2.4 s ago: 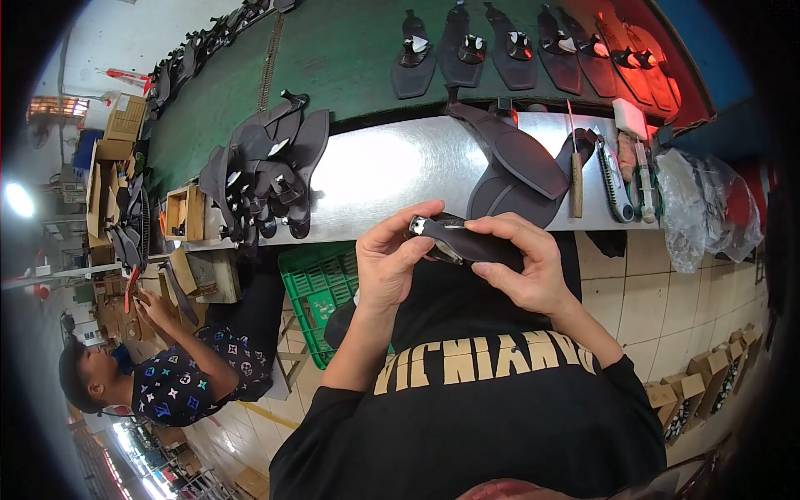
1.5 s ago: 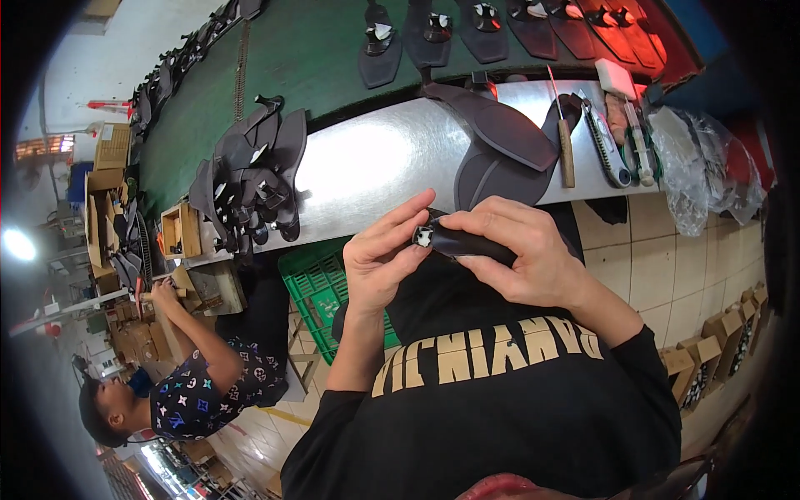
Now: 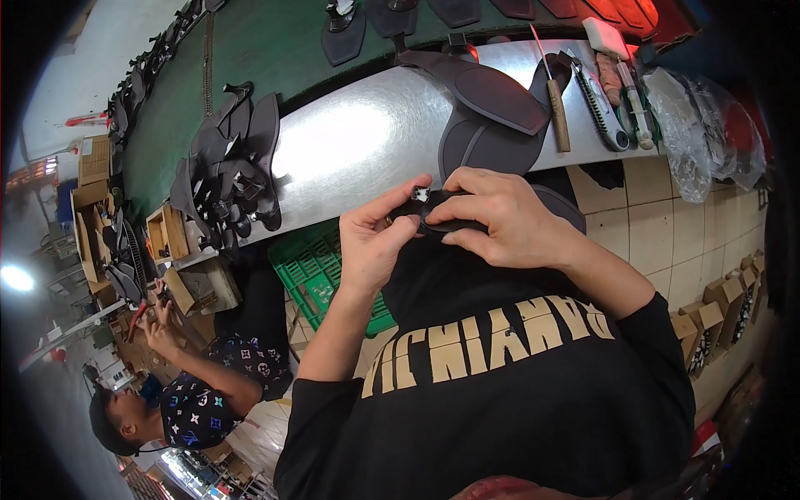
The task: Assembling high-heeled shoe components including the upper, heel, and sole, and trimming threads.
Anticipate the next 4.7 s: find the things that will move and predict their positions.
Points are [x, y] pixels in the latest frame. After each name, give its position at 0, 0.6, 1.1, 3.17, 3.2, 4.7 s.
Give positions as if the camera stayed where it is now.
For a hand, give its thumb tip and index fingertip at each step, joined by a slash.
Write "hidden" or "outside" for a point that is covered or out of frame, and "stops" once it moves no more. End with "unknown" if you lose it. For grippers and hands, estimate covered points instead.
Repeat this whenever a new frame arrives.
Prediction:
black shoe sole: [500, 210] [484, 208] [501, 213] [452, 103] [452, 103] [303, 106]
black shoe heel: [416, 206] [412, 190] [416, 223] [404, 207] [404, 208] [384, 217]
wooden-handled metal awl: [554, 95] [554, 95] [554, 95] [452, 212] [453, 213] [441, 212]
left hand: [413, 218]/[417, 181] [406, 207]/[415, 170] [411, 216]/[433, 195] [395, 165]/[417, 168] [395, 164]/[416, 168] [357, 166]/[374, 187]
right hand: [456, 237]/[442, 219] [450, 232]/[447, 215] [457, 223]/[460, 188] [456, 218]/[443, 169] [456, 219]/[442, 170] [448, 220]/[449, 218]

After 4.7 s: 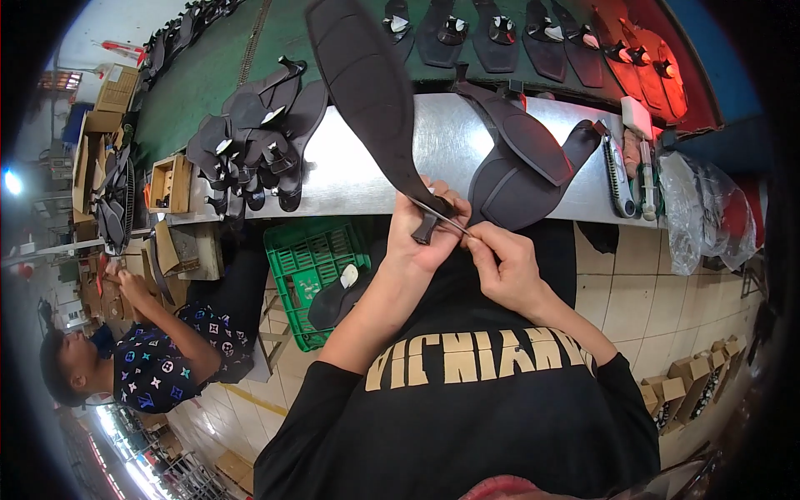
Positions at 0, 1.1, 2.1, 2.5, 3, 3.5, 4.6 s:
black shoe sole: [372, 100] outside outside outside hidden hidden hidden
black shoe heel: [429, 222] outside hidden hidden hidden hidden hidden
black shoe sole: [398, 37] [398, 37] [515, 172] [484, 228] [479, 229] [477, 232] [499, 249]
black shoe heel: [396, 26] [396, 26] [445, 195] [438, 206] [438, 209] [436, 212] [460, 226]
wooden-handled metal awl: [470, 234] [587, 148] stops
left hand: [403, 171]/[415, 195] [357, 49]/[333, 40] [432, 202]/[436, 171] [435, 211]/[433, 176] [435, 215]/[436, 178] [436, 228]/[437, 189] [439, 236]/[457, 200]
right hand: [472, 243]/[472, 241] [587, 158]/[590, 142] [522, 216]/[554, 194] [497, 254]/[500, 203] [498, 252]/[495, 206] [498, 255]/[497, 211] [488, 250]/[482, 235]

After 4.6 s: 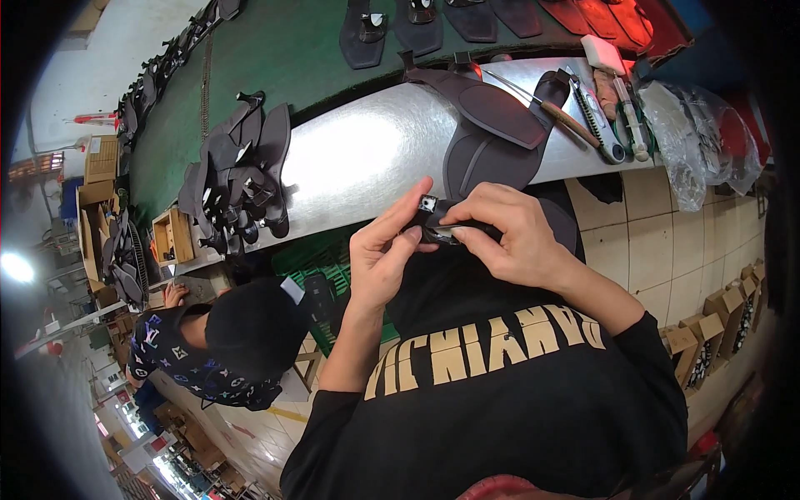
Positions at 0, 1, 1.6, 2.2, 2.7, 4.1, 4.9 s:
black shoe sole: [494, 225] [473, 218] [508, 215] [517, 204] [453, 125] [482, 138] [280, 104]
black shoe heel: [431, 216] [423, 211] [428, 250] [427, 239] [404, 223] [374, 229] [326, 195]
wooden-handled metal awl: [548, 107] [548, 107] [548, 107] [548, 107] hidden [442, 219] [416, 263]
left hand: [415, 231]/[423, 190] [418, 222]/[417, 180] [431, 227]/[440, 215] [442, 216]/[436, 215] [392, 206]/[400, 186] [300, 214]/[382, 199] [286, 172]/[303, 162]
right hand: [466, 234]/[455, 220] [461, 248]/[462, 233] [470, 234]/[458, 195] [468, 216]/[466, 203] [552, 113]/[550, 91] [452, 233]/[432, 217] [426, 269]/[426, 265]

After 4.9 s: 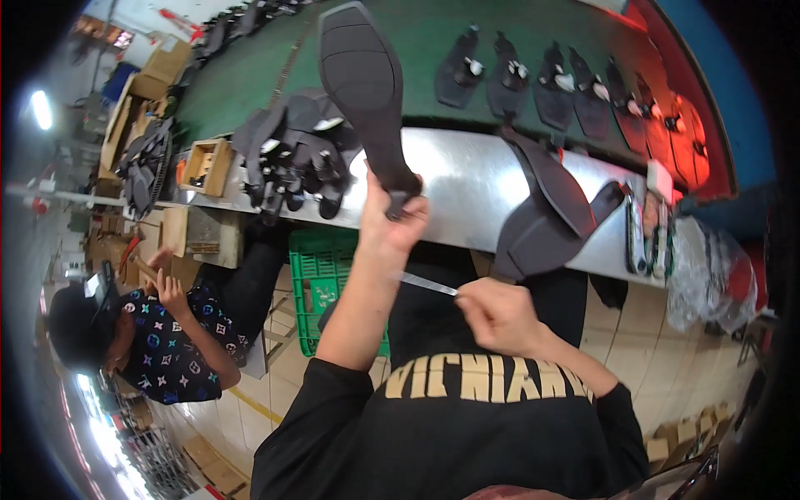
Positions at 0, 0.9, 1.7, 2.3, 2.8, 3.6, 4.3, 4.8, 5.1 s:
black shoe sole: [456, 75] [460, 60] [596, 234] [507, 261] [510, 270] [507, 276] [510, 275] [527, 281] [523, 285]
black shoe heel: [469, 71] hidden [511, 231] [463, 244] [469, 250] [467, 260] [480, 256] [469, 253] [473, 253]
wooden-handled metal awl: [458, 294] [602, 186] [598, 199] [596, 208] stops
left hand: [366, 165]/[389, 164] [479, 69]/[456, 53] [496, 241]/[504, 209] [460, 251]/[464, 222] [465, 260]/[467, 227] [460, 272]/[473, 246] [460, 272]/[480, 236] [456, 267]/[470, 236] [460, 265]/[474, 235]
right hand: [465, 302]/[466, 299] [606, 209]/[607, 202] [629, 226]/[603, 181] [511, 287]/[516, 235] [515, 295]/[521, 252] [518, 293]/[516, 251] [506, 284]/[505, 255] [495, 291]/[492, 275] [489, 295]/[496, 277]

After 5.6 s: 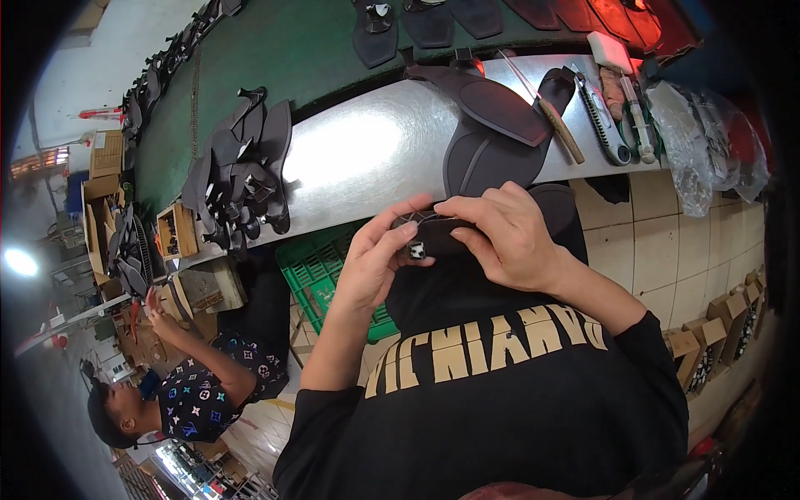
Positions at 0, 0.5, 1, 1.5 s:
black shoe sole: [494, 225] [503, 220] [425, 130] [444, 87]
black shoe heel: [416, 242] [416, 249] [347, 233] [393, 212]
wooden-handled metal awl: [546, 107] [546, 107] [532, 90] [492, 153]
left hand: [411, 226]/[423, 199] [428, 226]/[430, 222] [334, 207]/[340, 188] [378, 170]/[393, 168]
right hand: [461, 235]/[451, 210] [455, 232]/[461, 219] [539, 95]/[537, 75] [510, 174]/[489, 137]

